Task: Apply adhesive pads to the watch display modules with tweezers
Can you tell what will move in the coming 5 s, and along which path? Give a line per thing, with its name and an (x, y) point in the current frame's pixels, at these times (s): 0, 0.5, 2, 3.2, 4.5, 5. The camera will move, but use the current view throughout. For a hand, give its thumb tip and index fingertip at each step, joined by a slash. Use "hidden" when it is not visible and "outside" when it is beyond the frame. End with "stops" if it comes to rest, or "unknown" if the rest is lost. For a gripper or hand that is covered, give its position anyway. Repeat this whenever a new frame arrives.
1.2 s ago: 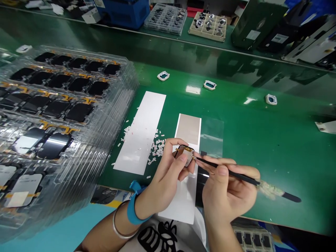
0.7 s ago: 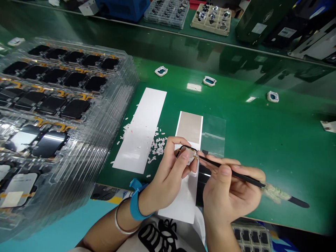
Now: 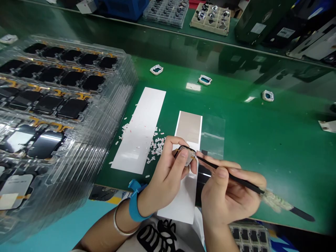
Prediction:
black tweezers with taped handle: (253, 188) (280, 172) (310, 204) (265, 192) hidden hidden
watch display module: (185, 155) (192, 159) (206, 162) (198, 156) outside hidden
left hand: (186, 149)/(189, 150) (199, 162)/(196, 161) (205, 166)/(216, 154) (198, 160)/(205, 138) outside outside
right hand: (219, 166)/(234, 174) (241, 156)/(256, 161) (254, 180)/(288, 190) (217, 169)/(241, 176) unknown

